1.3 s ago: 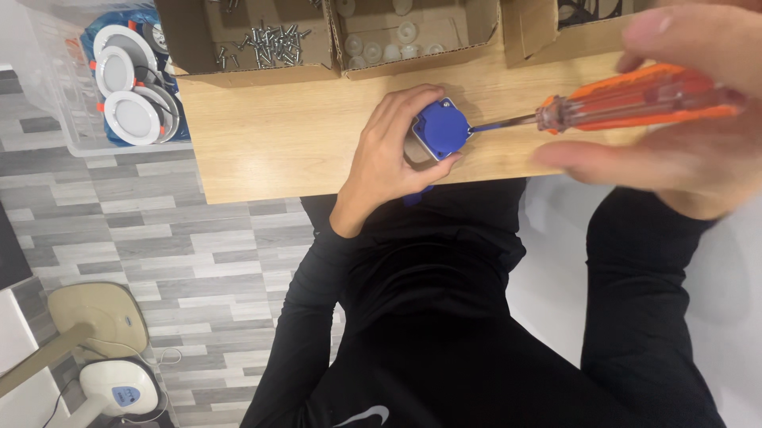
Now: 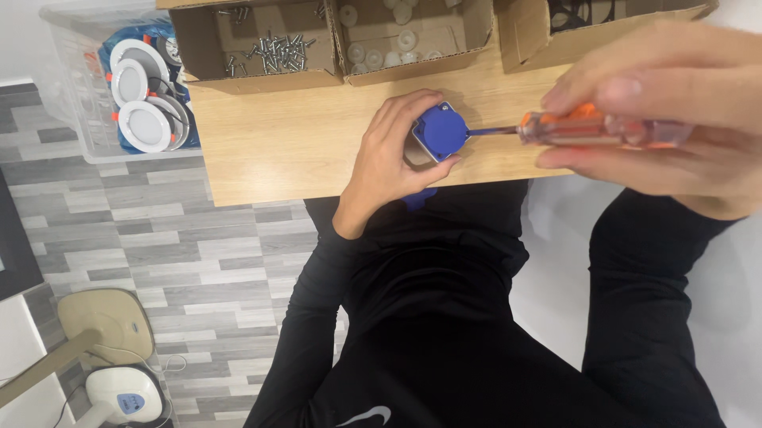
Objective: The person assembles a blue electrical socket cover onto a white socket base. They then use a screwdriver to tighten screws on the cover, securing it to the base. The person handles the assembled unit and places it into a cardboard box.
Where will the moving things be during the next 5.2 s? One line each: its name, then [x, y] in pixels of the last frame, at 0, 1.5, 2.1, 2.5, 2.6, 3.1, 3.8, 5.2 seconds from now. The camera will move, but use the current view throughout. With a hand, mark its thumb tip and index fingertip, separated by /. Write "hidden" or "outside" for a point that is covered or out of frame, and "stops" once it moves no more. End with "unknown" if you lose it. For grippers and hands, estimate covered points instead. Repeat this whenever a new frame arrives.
orange-handled screwdriver: [571, 128] [533, 146] [548, 140] [554, 122] [552, 121] [541, 129] [558, 125] [612, 79]
left hand: [461, 157]/[441, 99] [462, 158]/[441, 100] [462, 159]/[442, 100] [463, 159]/[441, 102] [462, 158]/[441, 101] [462, 158]/[441, 102] [462, 161]/[439, 102] [463, 179]/[434, 108]
right hand: [562, 140]/[573, 99] [480, 197]/[559, 117] [512, 153]/[557, 111] [542, 142]/[557, 76] [564, 165]/[508, 104] [510, 159]/[565, 82] [507, 161]/[581, 73] [675, 79]/[642, 26]

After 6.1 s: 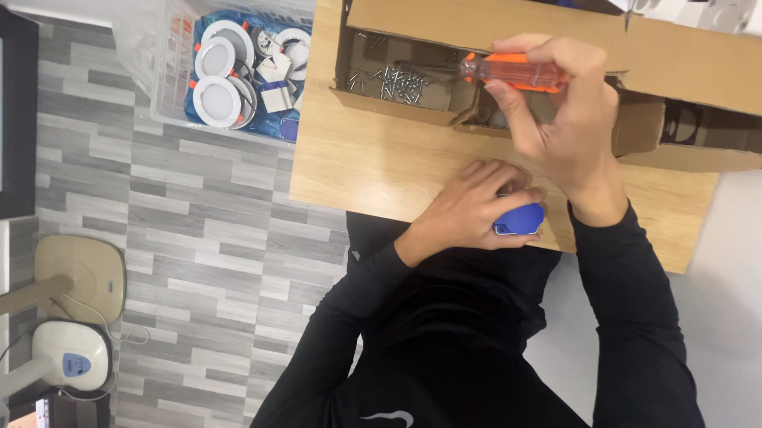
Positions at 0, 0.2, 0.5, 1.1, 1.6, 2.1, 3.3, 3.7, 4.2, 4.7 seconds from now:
orange-handled screwdriver: [491, 70] [482, 71] [493, 82] [625, 187] [616, 213] [609, 209] [701, 256] [698, 263] [702, 269] [704, 273]
small silver screw: hidden hidden hidden [462, 121] [470, 169] [455, 173] [521, 208] [552, 228] [565, 230] [576, 249]
left hand: [537, 234]/[539, 195] [540, 233]/[536, 195] [545, 247]/[534, 185] [451, 168]/[433, 132] [473, 172]/[478, 163] [461, 185]/[453, 176] [532, 273]/[540, 193] [536, 243]/[552, 188] [528, 250]/[554, 203] [525, 246]/[556, 207]
right hand: [494, 78]/[536, 54] [482, 80]/[519, 61] [500, 96]/[541, 74] [683, 212]/[734, 211] [682, 237]/[726, 231] [673, 227]/[713, 223] outside outside outside [641, 221]/outside

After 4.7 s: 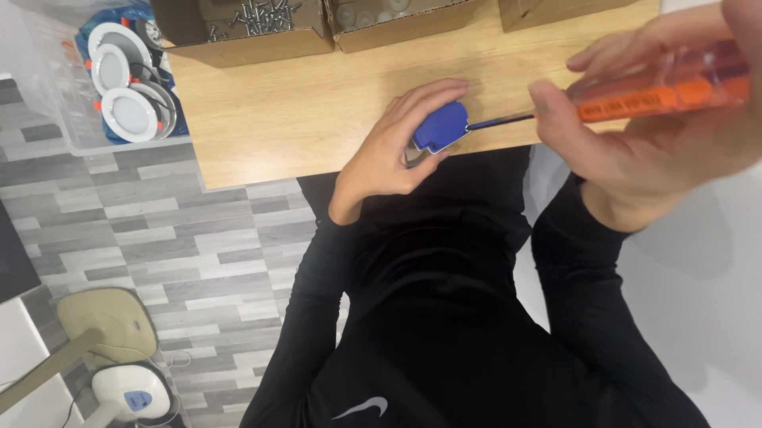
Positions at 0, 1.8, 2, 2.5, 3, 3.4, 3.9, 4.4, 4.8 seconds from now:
orange-handled screwdriver: [607, 101] hidden hidden [572, 117] [577, 128] [582, 137] [584, 116] [589, 138] [584, 117]
small silver screw: [467, 128] hidden hidden [491, 169] [492, 160] [494, 152] [491, 136] [493, 136] [486, 133]

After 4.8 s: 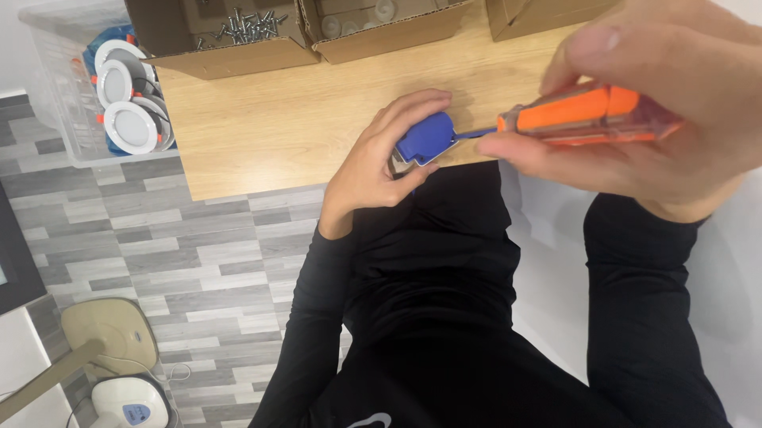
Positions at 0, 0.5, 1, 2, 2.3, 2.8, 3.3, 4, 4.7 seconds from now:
orange-handled screwdriver: [554, 120] [549, 129] [551, 136] [607, 91] outside outside outside [497, 157] [531, 156]
white socket with blue cover: [425, 139] [425, 139] [429, 140] [432, 142] [431, 151] [433, 149] [431, 115] stops
small silver screw: hidden hidden hidden hidden hidden hidden outside [303, 140] [364, 157]
left hand: [440, 161]/[448, 104] [443, 160]/[448, 103] [445, 161]/[451, 104] [451, 168]/[442, 102] [454, 179]/[448, 124] [458, 164]/[446, 120] [460, 158]/[432, 73] [310, 145]/[288, 115] [359, 161]/[358, 158]
right hand: [514, 161]/[558, 109] [577, 150]/[578, 83] [498, 177]/[564, 98] [597, 69]/[609, 77] outside [335, 2]/outside outside [577, 186]/[629, 157] [615, 163]/[645, 143]

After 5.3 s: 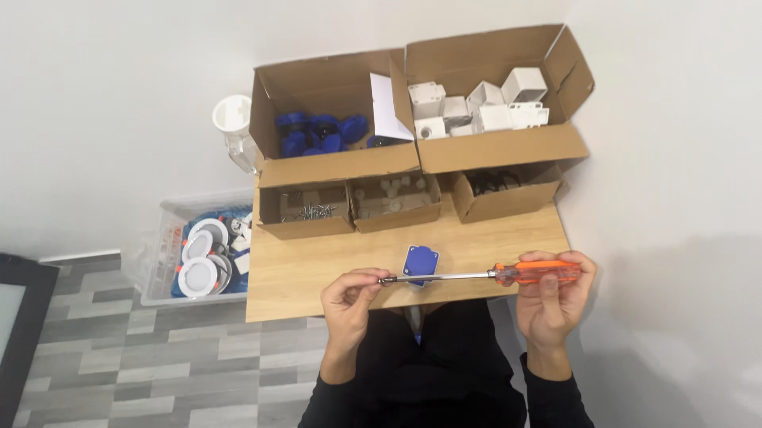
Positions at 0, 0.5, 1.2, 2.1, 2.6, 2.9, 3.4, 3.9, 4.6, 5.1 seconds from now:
orange-handled screwdriver: [495, 273] [503, 273] [514, 276] [509, 247] [480, 244] [474, 242] [474, 241] [473, 242] [470, 248] [475, 260]
white socket with blue cover: [419, 264] [419, 264] [419, 264] [422, 268] [420, 270] [421, 281] stops
small silver screw: [382, 281] [384, 283] [388, 285] [428, 270] [424, 267] [426, 266] stops
left hand: [379, 282]/[376, 278] [381, 287]/[378, 285] [384, 286]/[382, 288] [423, 286]/[435, 266] [423, 292]/[434, 265] [430, 298]/[435, 266] stops
right hand: [555, 275]/[569, 260] [561, 276]/[579, 257] [570, 274]/[589, 258] [535, 249]/[566, 207] [497, 253]/[515, 208] [481, 249]/[495, 204] [465, 255]/[489, 199] [464, 258]/[489, 203] [480, 262]/[481, 217] [436, 273]/[483, 245]

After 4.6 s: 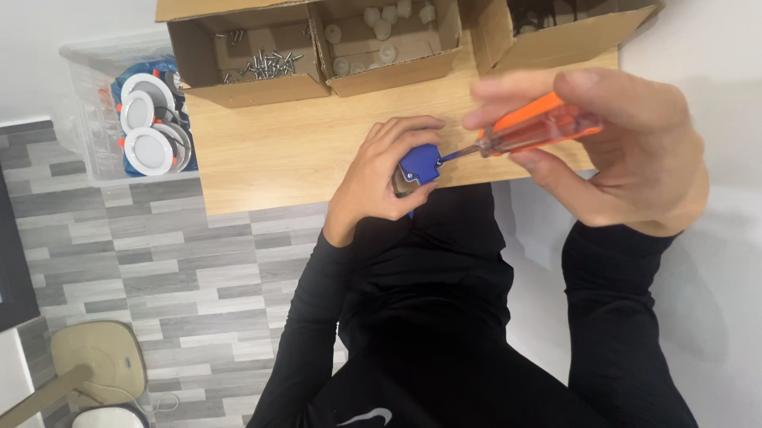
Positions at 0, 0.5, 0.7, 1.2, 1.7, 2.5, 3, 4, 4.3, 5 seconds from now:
orange-handled screwdriver: [514, 133] [511, 147] [521, 150] [512, 146] [511, 152] [506, 148] [503, 145] [502, 152] [502, 162] [489, 160]
right hand: [519, 151]/[562, 77] [447, 164]/[529, 123] [523, 166]/[536, 118] [457, 155]/[531, 104] [520, 166]/[526, 129] [511, 157]/[488, 115] [430, 162]/[512, 81] [455, 175]/[492, 111] [514, 176]/[491, 135] [509, 154]/[492, 135]

